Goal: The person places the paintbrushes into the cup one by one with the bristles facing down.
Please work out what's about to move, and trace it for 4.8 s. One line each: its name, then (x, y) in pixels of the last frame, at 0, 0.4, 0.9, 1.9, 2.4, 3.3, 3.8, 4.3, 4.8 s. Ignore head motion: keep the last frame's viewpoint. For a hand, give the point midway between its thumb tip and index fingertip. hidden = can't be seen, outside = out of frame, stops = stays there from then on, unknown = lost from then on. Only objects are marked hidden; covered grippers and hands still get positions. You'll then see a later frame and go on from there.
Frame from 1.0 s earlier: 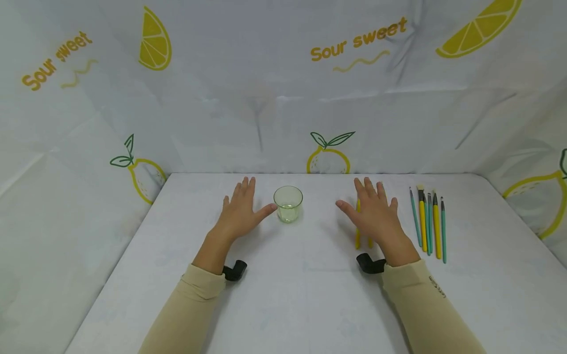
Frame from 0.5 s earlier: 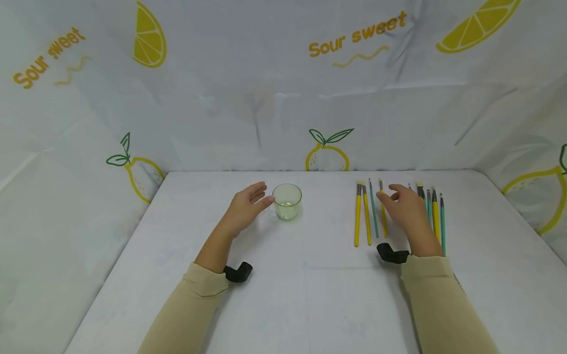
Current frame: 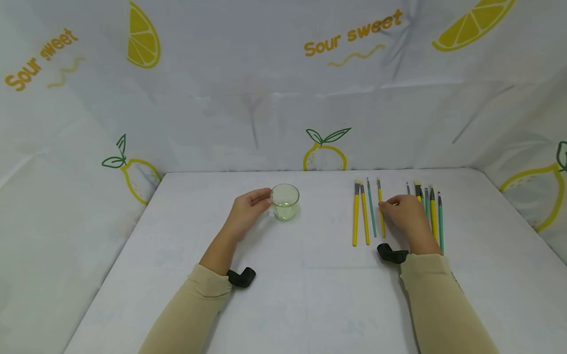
thin yellow paintbrush: (381, 207) (382, 208) (382, 209) (352, 173) (313, 159) (290, 176) (286, 182) stops
right hand: (390, 205) (389, 210) (390, 211) (359, 176) (320, 161) (296, 179) (292, 184) (294, 183) (329, 175)

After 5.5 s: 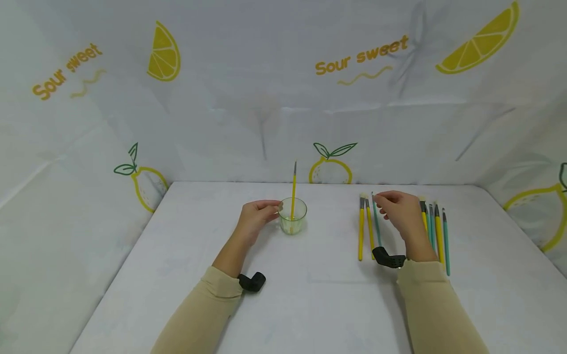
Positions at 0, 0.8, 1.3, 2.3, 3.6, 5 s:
medium yellow paintbrush: (370, 227) (370, 227) (370, 227) (371, 225) (336, 171) (295, 195)
right hand: (382, 196) (381, 215) (379, 224) (380, 224) (338, 173) (301, 198)

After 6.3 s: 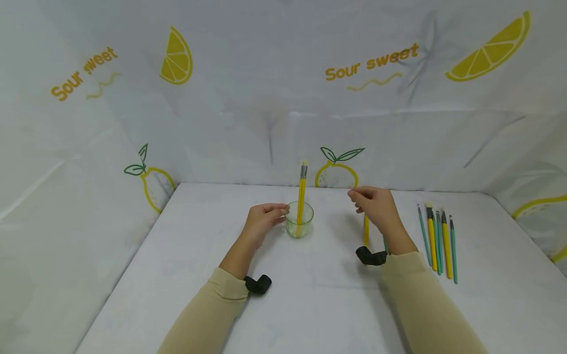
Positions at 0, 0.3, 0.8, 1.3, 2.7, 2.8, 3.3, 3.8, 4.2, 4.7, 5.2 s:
thin teal paintbrush: (384, 229) (384, 229) (384, 229) (384, 229) (383, 213) (380, 211) (357, 197) (328, 181) (318, 176) (309, 190) (306, 196)
right hand: (356, 193) (384, 199) (393, 222) (393, 231) (390, 214) (386, 208) (363, 189) (335, 178) (323, 178) (314, 191) (311, 197)

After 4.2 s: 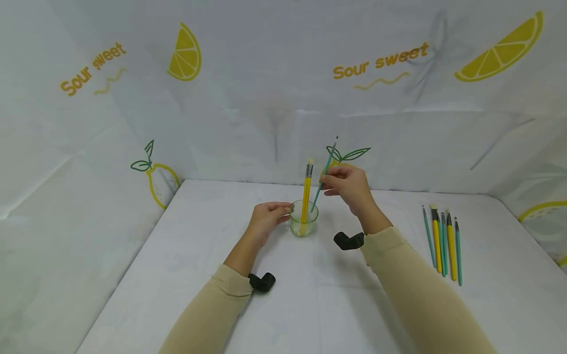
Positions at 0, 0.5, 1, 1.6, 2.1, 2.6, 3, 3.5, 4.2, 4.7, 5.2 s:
thin teal paintbrush: (324, 175) (314, 189) (311, 195) stops
wide yellow paintbrush: (375, 229) (375, 229) (375, 229) (375, 229) (375, 229) (375, 229) (371, 231) (369, 232) (357, 213) (341, 190) (335, 167)
right hand: (329, 177) (319, 190) (316, 196) (321, 196) (366, 199) (380, 224) (380, 227) (379, 229) (364, 209) (353, 187) (342, 168)

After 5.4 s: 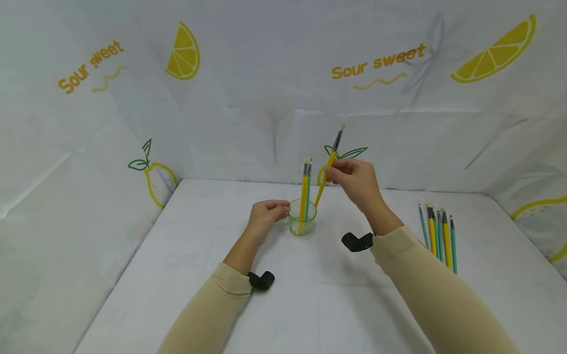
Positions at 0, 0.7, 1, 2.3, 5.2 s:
wide yellow paintbrush: (330, 164) (316, 184) (312, 191) (308, 195) (307, 194)
teal paintbrush with dark tip: (454, 249) (454, 249) (454, 249) (454, 249) (451, 227)
right hand: (333, 169) (320, 187) (316, 192) (315, 193) (461, 228)

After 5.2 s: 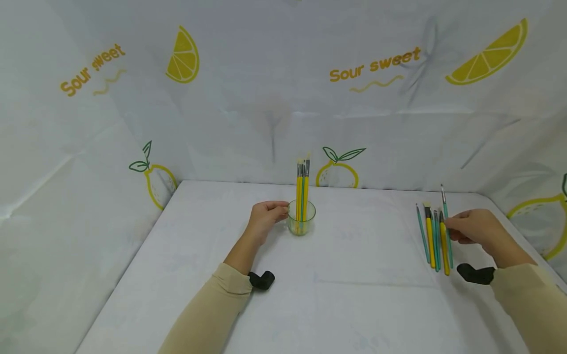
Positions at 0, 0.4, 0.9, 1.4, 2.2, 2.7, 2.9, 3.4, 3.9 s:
teal paintbrush with dark tip: (447, 226) (416, 203) (367, 189) (337, 176) (316, 187) (311, 194) stops
right hand: (457, 227) (422, 204) (374, 194) (341, 182) (320, 193) (316, 199) (315, 200) (314, 200) (319, 198)

